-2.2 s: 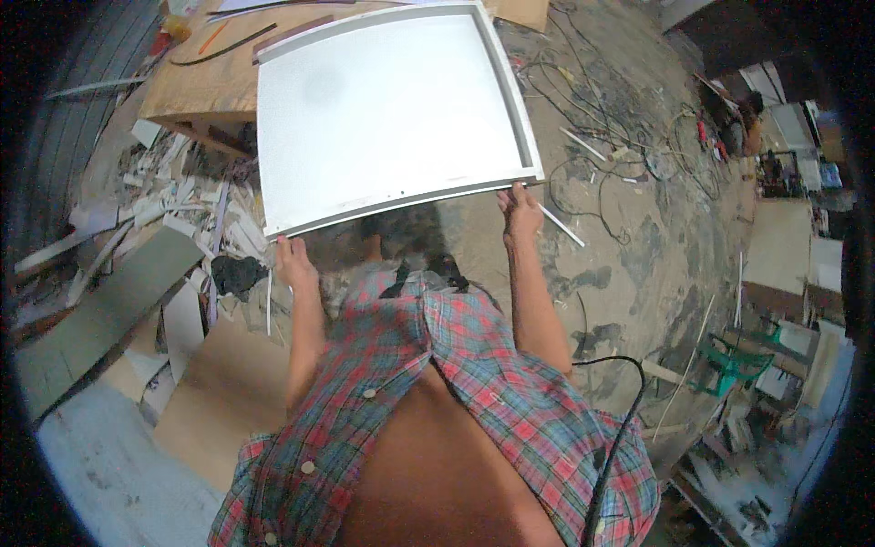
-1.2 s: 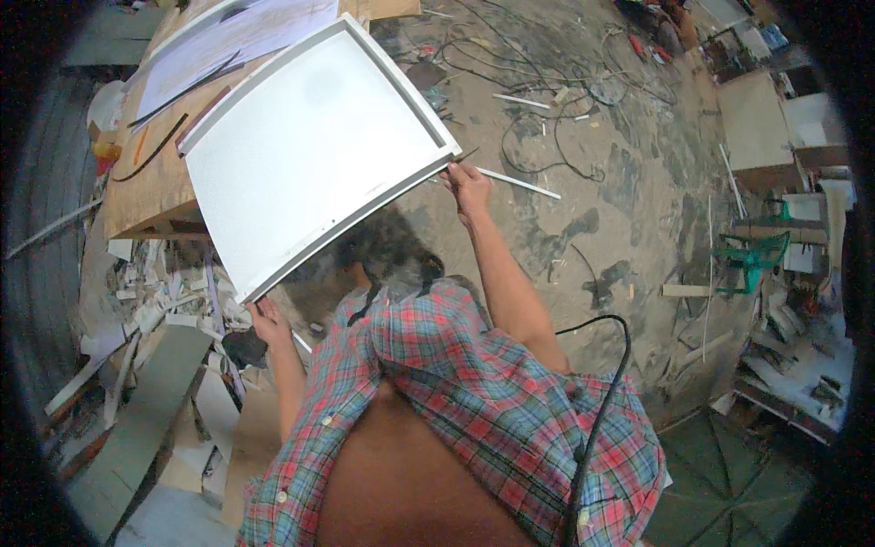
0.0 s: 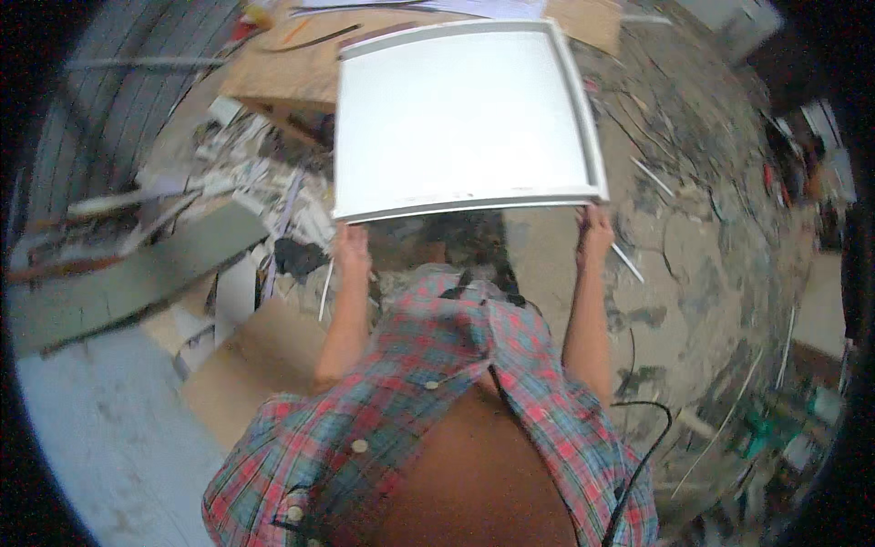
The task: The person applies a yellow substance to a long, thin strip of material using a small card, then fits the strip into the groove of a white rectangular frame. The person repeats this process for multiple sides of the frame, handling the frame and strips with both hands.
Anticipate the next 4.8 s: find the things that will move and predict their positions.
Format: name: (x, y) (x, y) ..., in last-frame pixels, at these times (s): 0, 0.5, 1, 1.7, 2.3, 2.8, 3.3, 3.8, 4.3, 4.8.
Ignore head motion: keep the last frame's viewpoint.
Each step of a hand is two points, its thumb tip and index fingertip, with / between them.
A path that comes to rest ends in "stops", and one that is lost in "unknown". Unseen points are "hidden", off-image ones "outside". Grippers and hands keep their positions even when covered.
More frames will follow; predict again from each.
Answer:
thin dark brown strip: (468, 209) (458, 215) (457, 215) (449, 215) (450, 217) (442, 216) (476, 211) (475, 207) (466, 198) (516, 205)
left hand: (336, 227)/(345, 224) (356, 229)/(357, 226) (379, 220)/(383, 220) (420, 214)/(425, 215) (416, 216)/(416, 215) (353, 225)/(359, 223) (349, 228)/(355, 219) (327, 218)/(336, 218) (338, 208)/(351, 208) (479, 230)/(479, 211)
right hand: (589, 206)/(586, 203) (601, 203)/(597, 200) (602, 204)/(592, 201) (522, 206)/(519, 210) (509, 206)/(506, 210) (508, 205)/(506, 211) (505, 210)/(500, 216) (583, 212)/(572, 206) (586, 198)/(576, 193) (572, 198)/(566, 193)

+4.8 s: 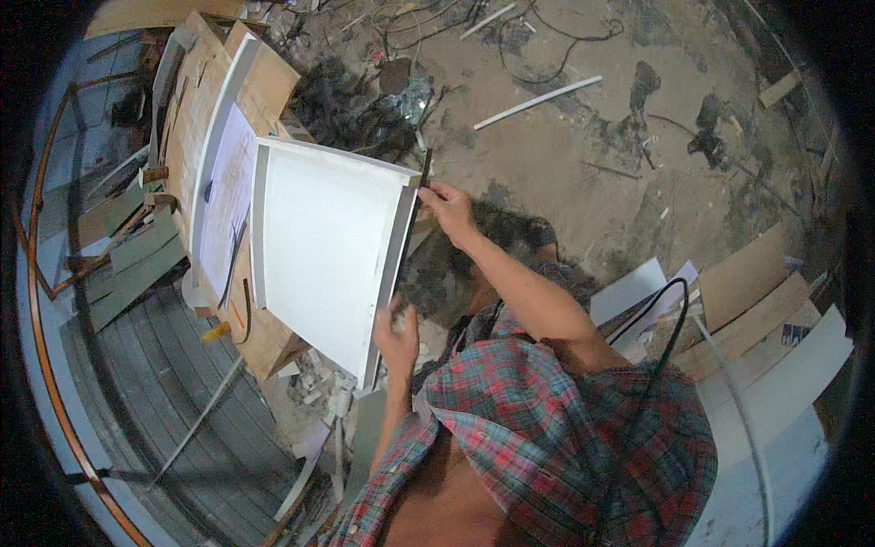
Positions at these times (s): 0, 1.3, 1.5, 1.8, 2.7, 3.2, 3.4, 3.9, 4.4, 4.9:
white rectangular frame panel: (328, 249) (315, 236) (314, 237) (313, 237) (329, 255) stops
thin dark brown strip: (401, 267) (404, 261) (404, 262) (404, 266) (401, 295) stops
left hand: (409, 310)/(395, 299) (412, 212)/(391, 209) (411, 211)/(391, 210) (396, 213)/(390, 209) (421, 215)/(395, 200) (399, 308)/(366, 294) (390, 342)/(355, 335) (415, 389)/(406, 397) (359, 345)/(350, 341) (319, 330)/(312, 323)
right hand: (422, 192)/(421, 190) (420, 185)/(420, 185) (418, 184)/(419, 185) (418, 194)/(422, 185) (509, 206)/(511, 214) (603, 213)/(611, 214) (561, 194)/(571, 191) (521, 229)/(532, 219) (498, 290)/(512, 284) (587, 307)/(589, 315)

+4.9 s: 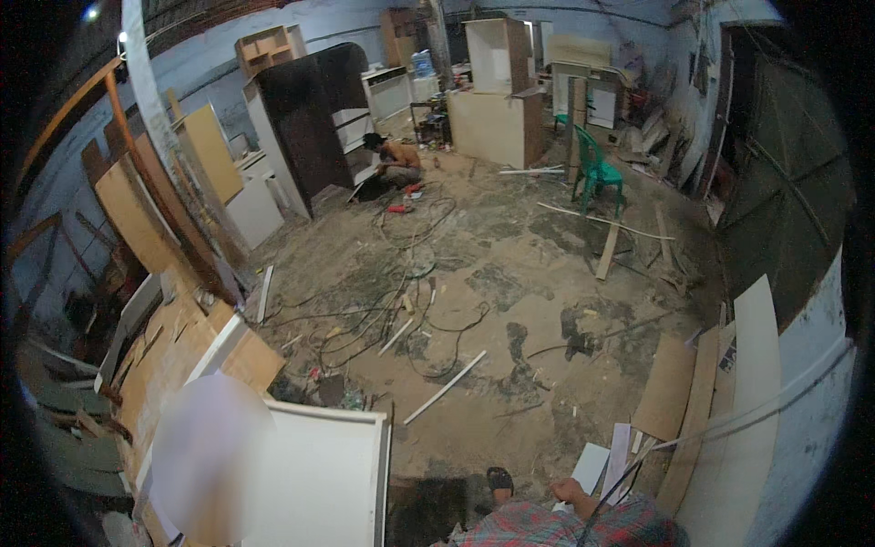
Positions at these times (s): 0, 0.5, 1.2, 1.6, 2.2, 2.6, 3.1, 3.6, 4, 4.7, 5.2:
white rectangular frame panel: (321, 481) (321, 481) (321, 481) (321, 481) (321, 481) (321, 481) (318, 493) (328, 501) (304, 496) (360, 406) (366, 439)
left hand: (315, 544)/(306, 541) (373, 496)/(366, 494) (368, 517)/(362, 517) (364, 522)/(364, 521) (370, 534)/(375, 532) outside/(401, 540) (383, 533)/(405, 531) (409, 512)/(416, 512) (404, 524)/(407, 528) (291, 441)/(279, 446) (288, 445)/(288, 441)
right hand: (546, 486)/(552, 493) (556, 436)/(558, 439) (523, 426)/(532, 432) (517, 414)/(524, 418) (538, 412)/(543, 416) (475, 357)/(479, 360) (268, 426)/(257, 416) (255, 451)/(240, 455) (234, 414)/(216, 411) (450, 342)/(445, 306) (456, 416)/(461, 379)

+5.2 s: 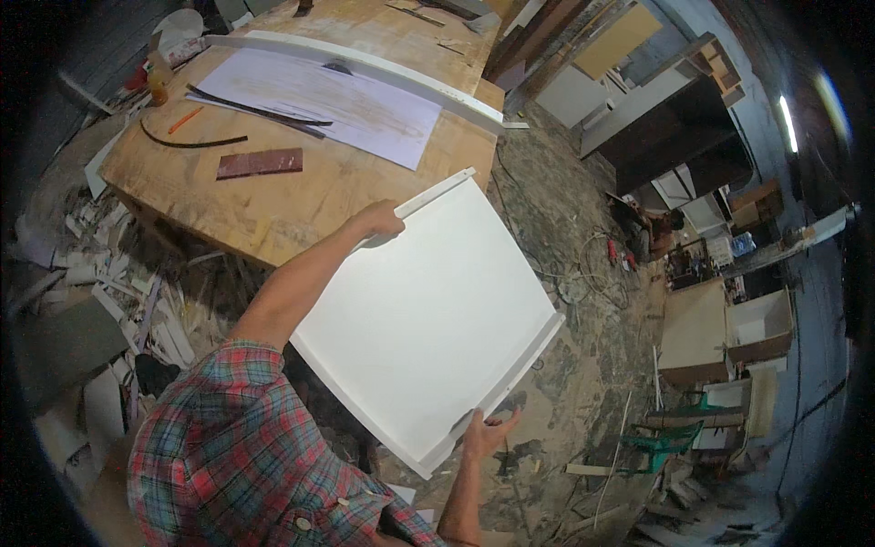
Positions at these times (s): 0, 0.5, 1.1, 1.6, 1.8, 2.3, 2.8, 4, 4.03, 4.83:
white rectangular frame panel: (427, 315) (393, 275) (380, 250) (368, 237) (371, 246) (369, 232) stops
thin dark brown strip: (189, 145) (189, 145) (189, 145) (189, 145) (189, 145) (189, 145) (189, 145) (162, 155) (164, 155) (193, 195)
left hand: (399, 227)/(400, 222) (397, 184)/(395, 182) (389, 161)/(392, 161) (369, 151)/(373, 148) (368, 147)/(371, 144) (207, 217)/(201, 199) (177, 316)/(172, 307) (183, 154)/(186, 144) (184, 159)/(187, 149) (201, 201)/(211, 192)
right hand: (481, 414)/(520, 411) (426, 378)/(464, 379) (395, 348)/(428, 348) (371, 341)/(403, 339) (366, 335)/(403, 336) (389, 357)/(421, 348) (404, 398)/(417, 390) (315, 423)/(336, 426) (315, 418)/(336, 422) (283, 524)/(293, 527)

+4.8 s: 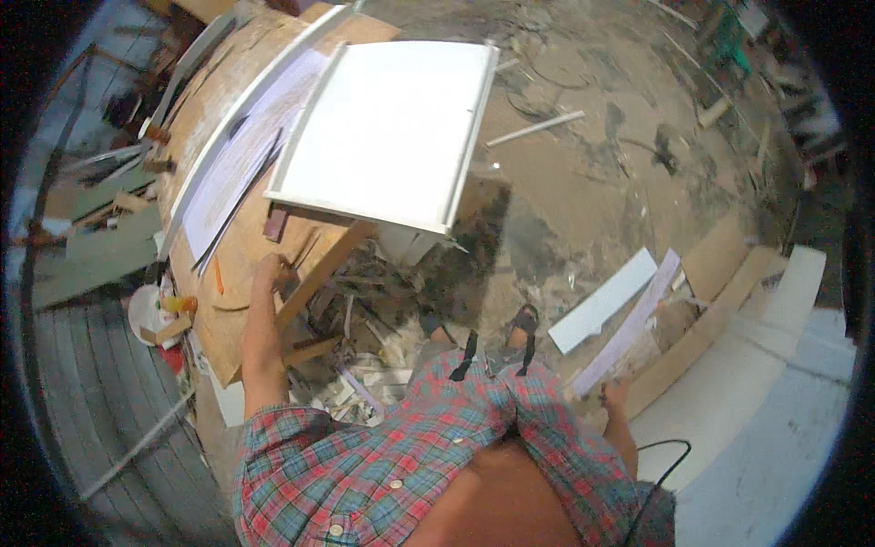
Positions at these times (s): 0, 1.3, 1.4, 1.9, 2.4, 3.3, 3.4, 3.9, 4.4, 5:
thin dark brown strip: (278, 280) (251, 281) (238, 263) (453, 238) (680, 282) hidden hidden hidden (693, 169) (576, 111)
left hand: (286, 274)/(284, 263) (246, 283)/(248, 279) (231, 275)/(234, 273) (427, 251)/(424, 229) (652, 276)/(651, 264) (442, 203)/(445, 204) (427, 180)/(428, 184) (413, 162)/(412, 170) (406, 263)/(408, 270) (424, 280)/(422, 287)
right hand: (603, 378)/(610, 370) (531, 341)/(538, 334) (529, 329)/(534, 321) (471, 216)/(482, 181) (701, 259)/(704, 242) (685, 159)/(689, 158) (679, 166)/(682, 166) (686, 236)/(688, 235) (690, 173)/(691, 175) (572, 126)/(568, 120)

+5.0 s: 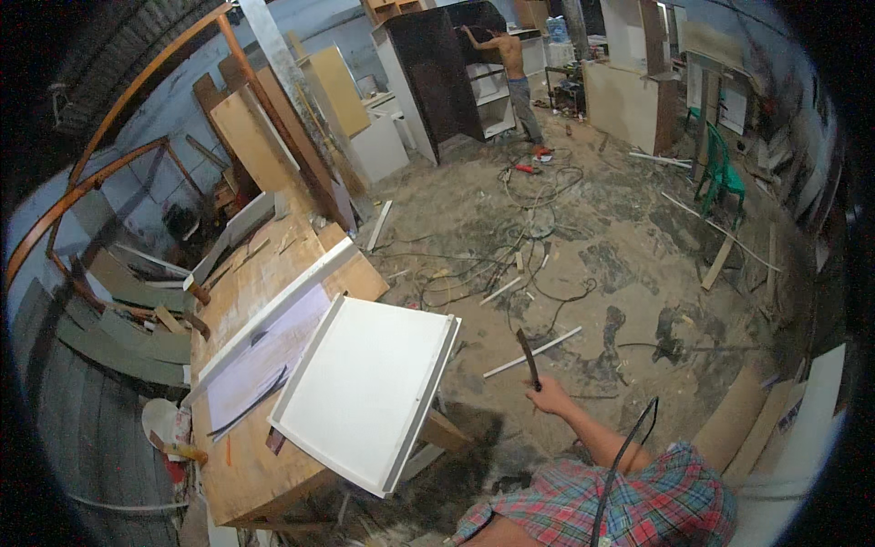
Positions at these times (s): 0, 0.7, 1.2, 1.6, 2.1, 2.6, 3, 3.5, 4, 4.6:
thin dark brown strip: (535, 376) (498, 410) (473, 413) (453, 424) (462, 418) (442, 416) stops
left hand: (391, 509)/(390, 513) (437, 468)/(437, 456) (424, 489)/(414, 489) (420, 501)/(412, 496) (413, 506)/(413, 501) (400, 508)/(400, 503) (398, 513)/(402, 508) (405, 498)/(406, 497) stops
right hand: (528, 393)/(528, 384) (509, 333)/(504, 331) (482, 335)/(479, 333) (485, 324)/(479, 319) (481, 338)/(484, 341) (463, 334)/(466, 333) (462, 332)/(467, 332) (468, 327)/(467, 330) (467, 314)/(467, 325) (466, 315)/(464, 324)

